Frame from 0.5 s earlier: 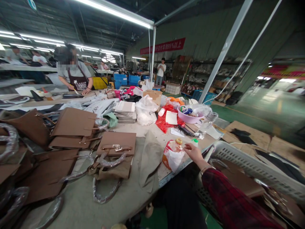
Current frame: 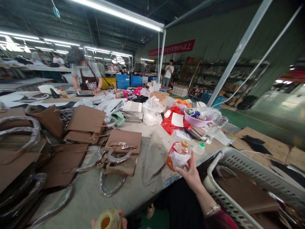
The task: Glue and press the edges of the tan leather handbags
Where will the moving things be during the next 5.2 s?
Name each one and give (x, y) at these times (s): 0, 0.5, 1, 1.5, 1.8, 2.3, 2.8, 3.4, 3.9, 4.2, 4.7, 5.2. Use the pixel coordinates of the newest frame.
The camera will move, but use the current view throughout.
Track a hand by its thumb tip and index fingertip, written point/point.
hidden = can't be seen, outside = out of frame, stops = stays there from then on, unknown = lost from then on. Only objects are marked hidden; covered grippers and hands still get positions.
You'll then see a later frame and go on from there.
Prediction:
large plastic glue bottle with red label and white wrapping: (179, 157) (176, 157) (159, 186) (158, 186) (161, 182) (163, 180) (162, 180) (158, 183) (158, 181) (157, 181) (154, 183) (152, 185)
right hand: (177, 166)/(192, 153) (173, 166)/(174, 152) (160, 190)/(148, 178) (164, 192)/(138, 189) (169, 192)/(143, 187) (167, 189)/(145, 187) (164, 193)/(145, 188) (161, 196)/(134, 196) (161, 192)/(133, 197) (160, 192)/(131, 199) (156, 194)/(124, 202) (155, 199)/(121, 208)

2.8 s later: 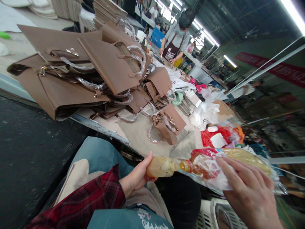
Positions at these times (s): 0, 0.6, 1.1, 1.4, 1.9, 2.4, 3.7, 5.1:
large plastic glue bottle with red label and white wrapping: (223, 169) (227, 167) (229, 167) stops
right hand: (227, 176)/(219, 162) (228, 176)/(225, 160) (229, 174)/(227, 160) (229, 173)/(227, 160) (230, 172)/(225, 158) (230, 173)/(227, 159) (235, 178)/(226, 161) (234, 177)/(226, 161)

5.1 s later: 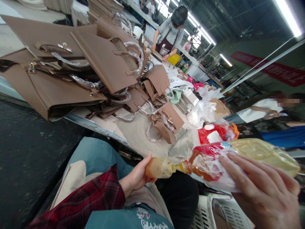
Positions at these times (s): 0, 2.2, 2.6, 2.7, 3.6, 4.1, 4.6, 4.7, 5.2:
right hand: (232, 175)/(226, 160) (233, 174)/(224, 161) (234, 176)/(224, 162) (234, 176)/(224, 162) (231, 177)/(227, 162) (230, 176)/(228, 163) (227, 179)/(226, 163) stops

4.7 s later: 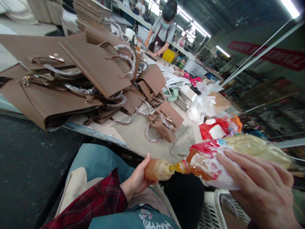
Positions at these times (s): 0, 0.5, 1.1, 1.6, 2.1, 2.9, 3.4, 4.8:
large plastic glue bottle with red label and white wrapping: (224, 162) (225, 163) (225, 164) (223, 165) (223, 165) (221, 166) (220, 167) (195, 173)
right hand: (226, 173)/(223, 160) (225, 174)/(224, 160) (225, 173)/(224, 160) (225, 174)/(224, 160) (223, 174)/(223, 160) (220, 174)/(221, 161) (221, 175)/(221, 162) (197, 175)/(201, 162)

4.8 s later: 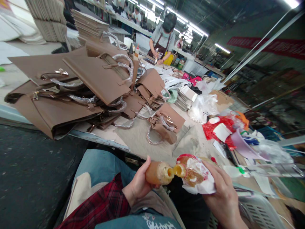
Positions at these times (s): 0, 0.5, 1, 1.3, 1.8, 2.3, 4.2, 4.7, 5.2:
small translucent glue squeeze bottle: (159, 174) (157, 172) (158, 173) (159, 172) (157, 172) (157, 171) (161, 155) (155, 156) (147, 158)
red glue-crusted nozzle cap: (214, 160) (214, 160) (214, 160) (214, 160) (214, 160) (214, 160) (214, 160) (214, 160) (239, 155)
large plastic glue bottle with red label and white wrapping: (197, 174) (193, 174) (198, 175) (201, 175) (199, 172) (197, 173) (222, 141) stops
left hand: (150, 157)/(162, 167) (148, 156)/(161, 167) (149, 156)/(161, 165) (149, 156)/(161, 165) (149, 156)/(160, 165) (149, 156)/(160, 165) (154, 141)/(164, 149) unknown

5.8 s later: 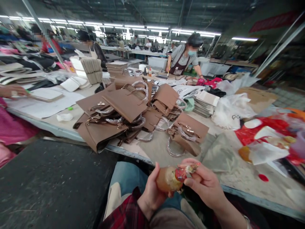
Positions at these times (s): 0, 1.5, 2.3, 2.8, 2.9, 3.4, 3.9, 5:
small translucent glue squeeze bottle: (168, 179) (154, 180) (156, 181) (156, 173) (154, 174) (167, 199) (161, 179) (170, 190)
red glue-crusted nozzle cap: (183, 173) (133, 178) (146, 178) (151, 169) (153, 162) (162, 186) (165, 176) (186, 176)
left hand: (158, 163)/(173, 172) (143, 167)/(156, 172) (150, 165)/(161, 174) (148, 161)/(159, 167) (151, 163)/(163, 174) (168, 182)/(175, 205) (150, 168)/(161, 170) (165, 175)/(177, 190)
right hand: (184, 179)/(181, 169) (159, 181)/(155, 169) (162, 189)/(155, 171) (165, 199)/(164, 158) (175, 203)/(174, 149) (177, 204)/(162, 183) (168, 181)/(165, 170) (181, 187)/(174, 177)

